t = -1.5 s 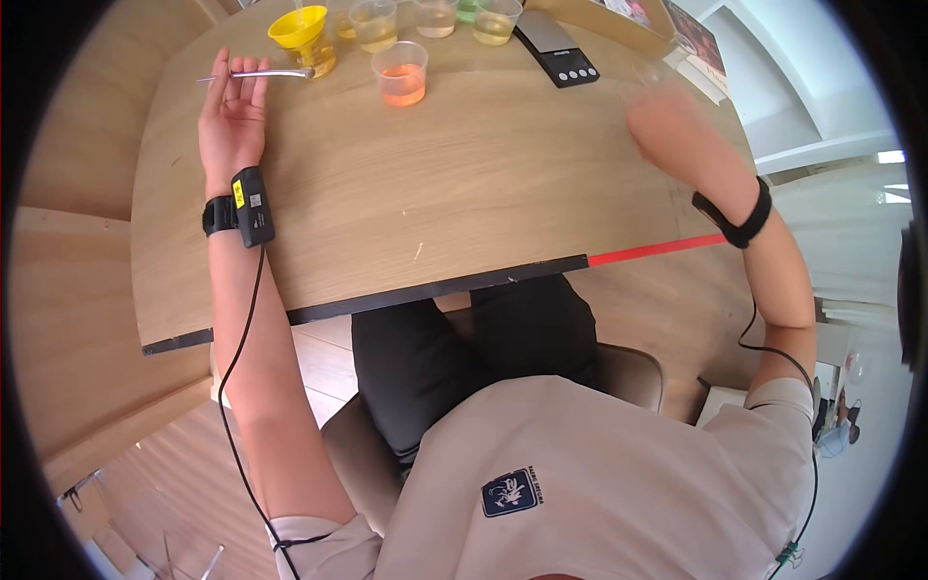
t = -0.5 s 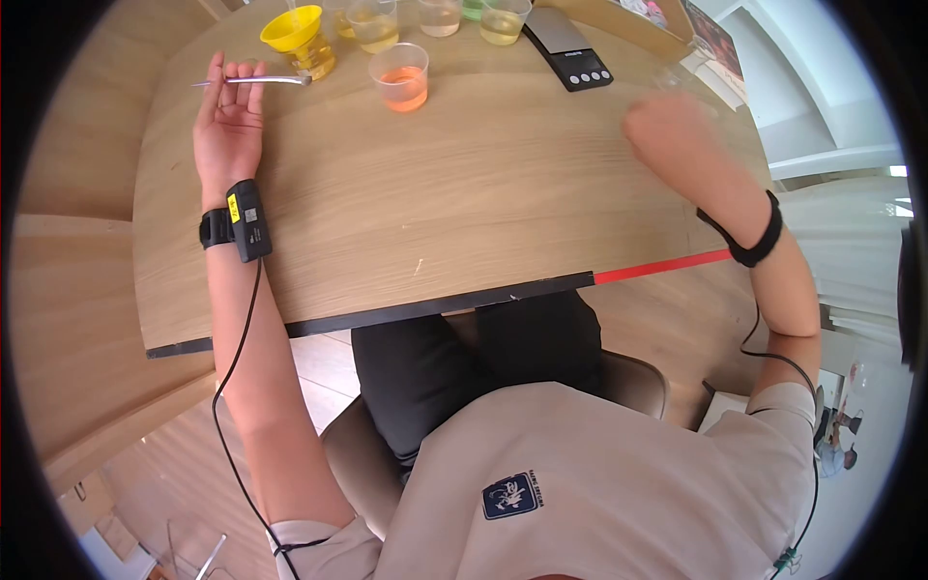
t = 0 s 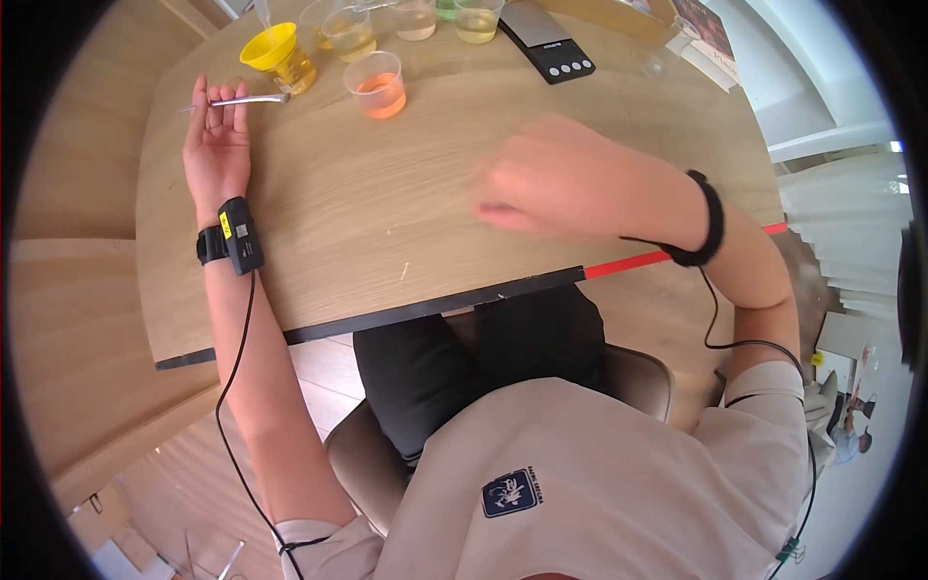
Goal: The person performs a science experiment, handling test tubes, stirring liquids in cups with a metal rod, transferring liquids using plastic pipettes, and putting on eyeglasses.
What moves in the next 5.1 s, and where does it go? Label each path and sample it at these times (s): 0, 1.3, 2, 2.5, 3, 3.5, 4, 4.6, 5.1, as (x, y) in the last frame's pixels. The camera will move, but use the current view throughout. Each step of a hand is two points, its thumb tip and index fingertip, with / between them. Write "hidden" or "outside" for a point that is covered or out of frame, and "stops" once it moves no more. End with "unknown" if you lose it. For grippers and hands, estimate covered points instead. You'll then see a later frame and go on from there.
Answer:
clear plastic pipette: hidden (555, 194) (507, 143) (529, 155) (552, 168) (560, 133) (554, 121) (544, 136) (610, 117)
metal stirring rod: (238, 101) (268, 94) (264, 94) (239, 98) stops
right hand: (503, 210)/(513, 201) (543, 194)/(551, 186) (503, 157)/(516, 152) (530, 124)/(538, 117) (543, 181)/(552, 169) (546, 129)/(550, 124) (542, 130)/(546, 125) (540, 129)/(542, 125) (600, 123)/(606, 118)

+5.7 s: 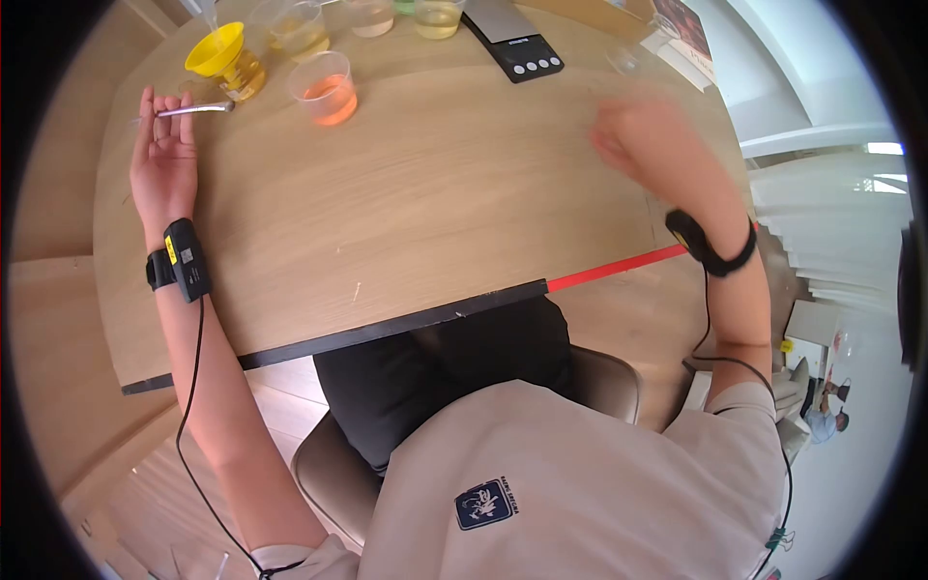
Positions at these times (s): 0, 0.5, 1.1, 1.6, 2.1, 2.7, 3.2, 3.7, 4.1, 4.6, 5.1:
clear plastic pipette: hidden hidden (538, 107) (589, 121) (636, 107) (501, 141) (496, 132) (479, 145) (487, 139) (498, 135) (493, 153)
metal stirring rod: (183, 110) (186, 109) (188, 107) (190, 106) (188, 110) (187, 106) (190, 103) (231, 99) hidden hidden hidden
right hand: (603, 136)/(613, 133) (610, 156)/(616, 157) (504, 118)/(516, 114) (571, 117)/(576, 112) (624, 100)/(623, 95) (486, 140)/(493, 133) (476, 138)/(486, 130) (465, 145)/(473, 140) (471, 148)/(478, 140) (470, 136)/(482, 128) (473, 152)/(483, 143)

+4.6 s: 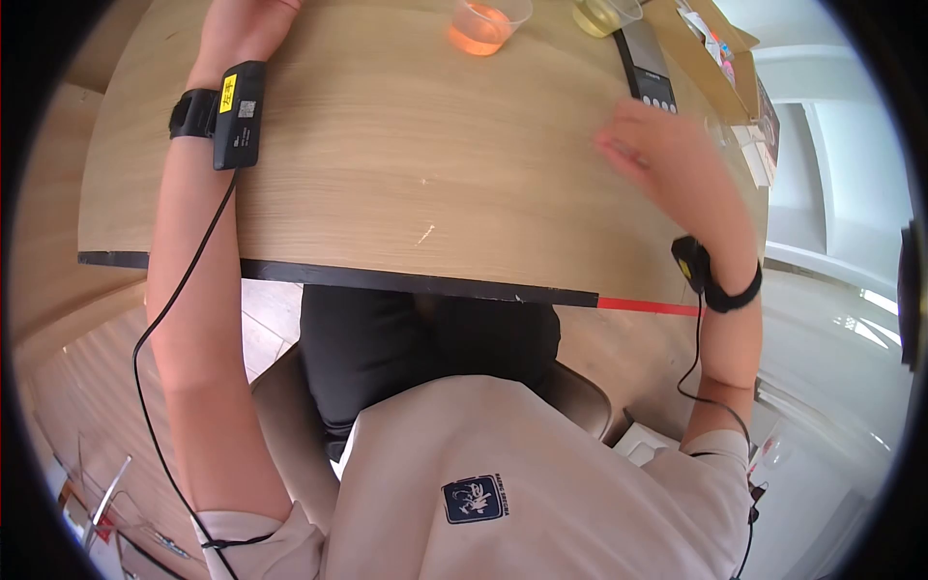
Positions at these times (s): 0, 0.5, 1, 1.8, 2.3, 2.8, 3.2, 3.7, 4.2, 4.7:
clear plastic pipette: (628, 152) (616, 165) (610, 146) (624, 159) (689, 115) (670, 124) (641, 112) (673, 107) (663, 137) (666, 155)
right hand: (604, 140)/(615, 138) (600, 155)/(610, 151) (599, 143)/(613, 143) (608, 149)/(619, 148) (669, 118)/(669, 109) (651, 130)/(656, 111) (658, 133)/(637, 116) (647, 133)/(621, 121) (615, 149)/(613, 137) (611, 154)/(610, 149)

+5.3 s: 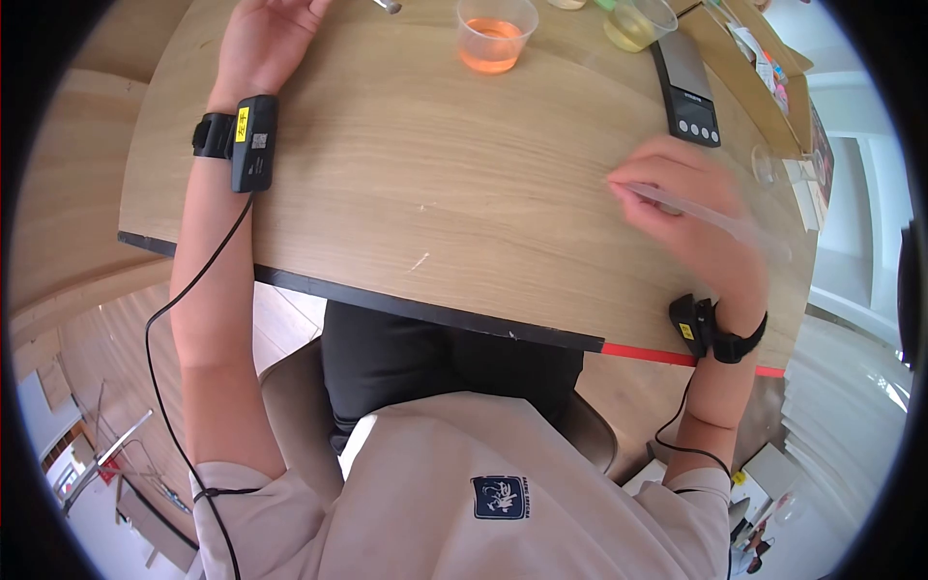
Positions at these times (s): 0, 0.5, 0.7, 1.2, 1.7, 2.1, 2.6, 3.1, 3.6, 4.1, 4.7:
clear plastic pipette: (699, 213) (679, 211) (687, 220) (685, 220) (676, 245) (700, 210) (713, 214) (669, 175) (695, 208) (662, 202) (693, 205)
metal stirring rod: (383, 3) (387, 5) (389, 6) (394, 9) (391, 8) outside outside outside outside outside outside
right hand: (623, 194)/(624, 188) (621, 183)/(622, 174) (634, 184)/(639, 176) (634, 179)/(645, 174) (633, 215)/(646, 206) (640, 202)/(633, 188) (659, 174)/(641, 148) (613, 169)/(614, 162) (644, 226)/(640, 222) (627, 198)/(621, 180) (647, 211)/(655, 204)

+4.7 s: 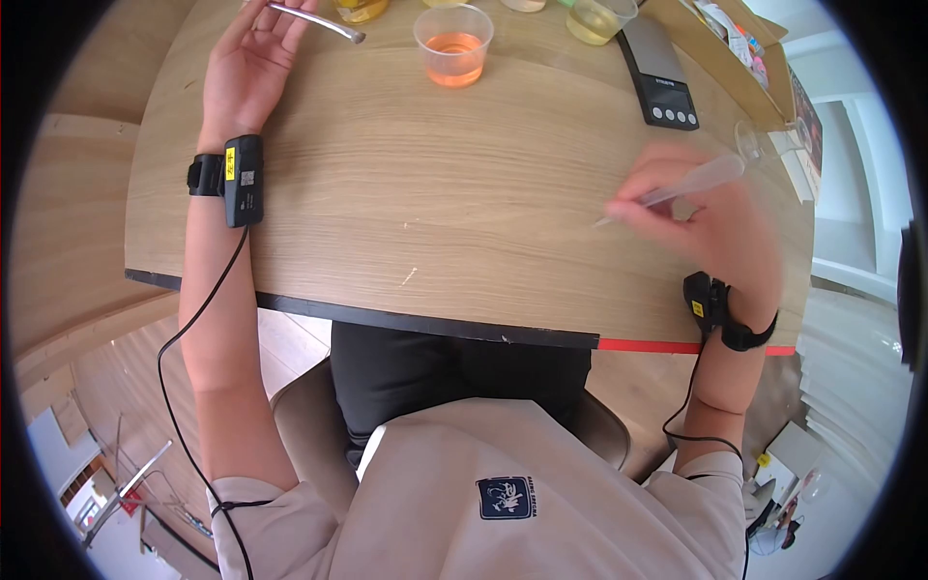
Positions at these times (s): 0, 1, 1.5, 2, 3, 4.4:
clear plastic pipette: (670, 191) (655, 211) (699, 118) (682, 141) (693, 120) (696, 126)
right hand: (623, 203)/(632, 195) (602, 234)/(598, 223) (665, 120)/(668, 120) (648, 151)/(649, 150) (664, 117)/(668, 108) (665, 135)/(670, 125)

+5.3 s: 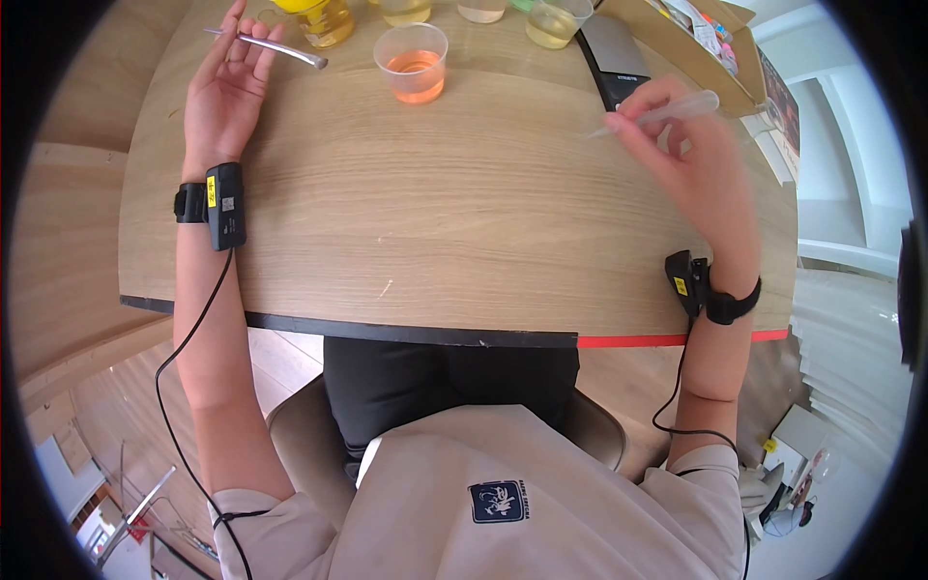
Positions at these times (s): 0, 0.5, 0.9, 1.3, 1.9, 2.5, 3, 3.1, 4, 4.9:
clear plastic pipette: (652, 116) (657, 111) (663, 108) (659, 111) (660, 110) (670, 138) (666, 138) (659, 138) (658, 132) (637, 169)
right hand: (618, 124)/(634, 117) (622, 122)/(639, 115) (625, 114)/(647, 114) (623, 121)/(653, 121) (630, 118)/(638, 115) (646, 149)/(658, 150) (626, 157)/(651, 157) (625, 155)/(650, 156) (627, 156)/(627, 147) (606, 185)/(603, 178)

